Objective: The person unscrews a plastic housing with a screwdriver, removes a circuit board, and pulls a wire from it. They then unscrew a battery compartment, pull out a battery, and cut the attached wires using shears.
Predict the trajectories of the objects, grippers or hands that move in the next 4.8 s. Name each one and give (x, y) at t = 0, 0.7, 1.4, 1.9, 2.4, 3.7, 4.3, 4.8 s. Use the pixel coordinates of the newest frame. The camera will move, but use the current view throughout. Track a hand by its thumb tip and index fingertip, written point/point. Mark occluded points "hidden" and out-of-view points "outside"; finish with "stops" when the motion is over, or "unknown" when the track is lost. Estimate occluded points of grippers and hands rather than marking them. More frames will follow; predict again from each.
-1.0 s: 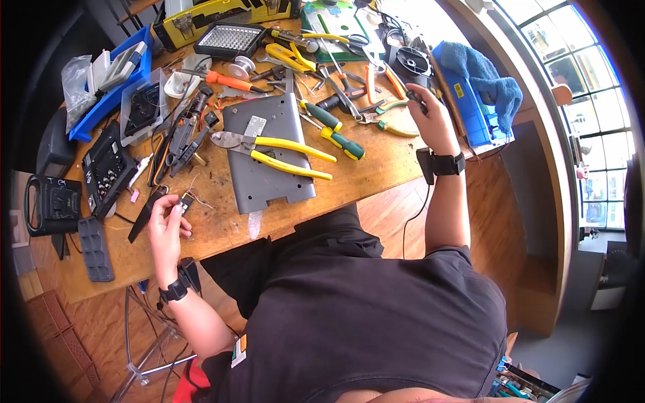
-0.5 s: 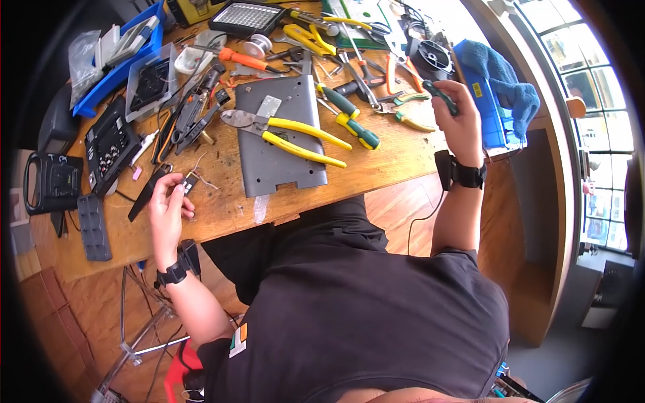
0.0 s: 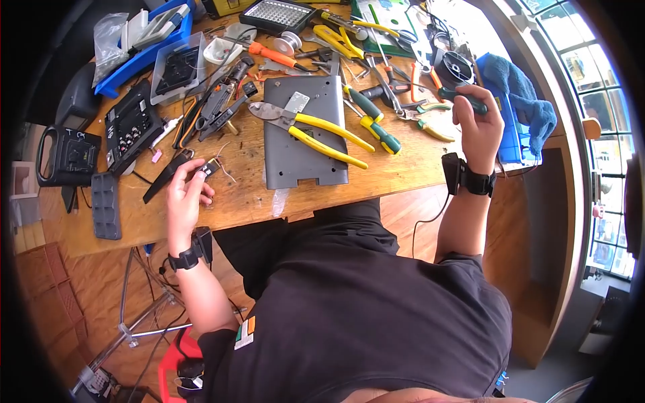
dark green-handled screwdriver: (457, 98) (358, 36) (336, 49) (329, 52) (317, 63) (319, 66) (312, 66) (322, 66)
left hand: (200, 173)/(203, 162) (305, 229)/(294, 229) (370, 235)/(366, 231) (366, 235)/(363, 233) (360, 237)/(356, 233) stops
right hand: (453, 97)/(458, 89) (349, 32)/(361, 18) (327, 46)/(331, 36) (323, 51)/(326, 39) (312, 41)/(317, 41) (327, 34)/(317, 36) (322, 51)/(307, 33) (334, 45)/(317, 27)

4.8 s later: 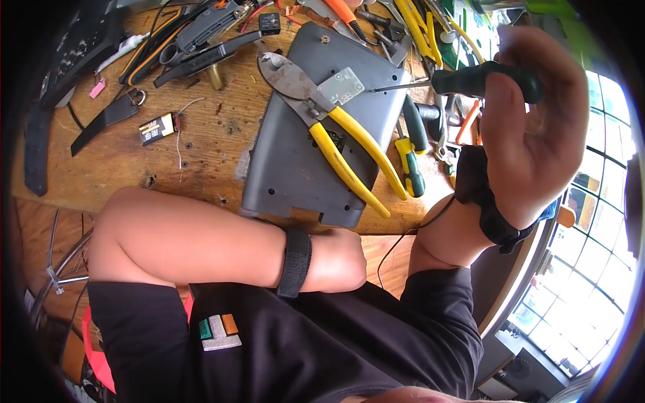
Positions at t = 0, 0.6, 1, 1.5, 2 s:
right hand: (504, 75)/(511, 32) (519, 75)/(501, 39) (494, 54)/(495, 41) (493, 76)/(493, 53) (497, 78)/(486, 53)

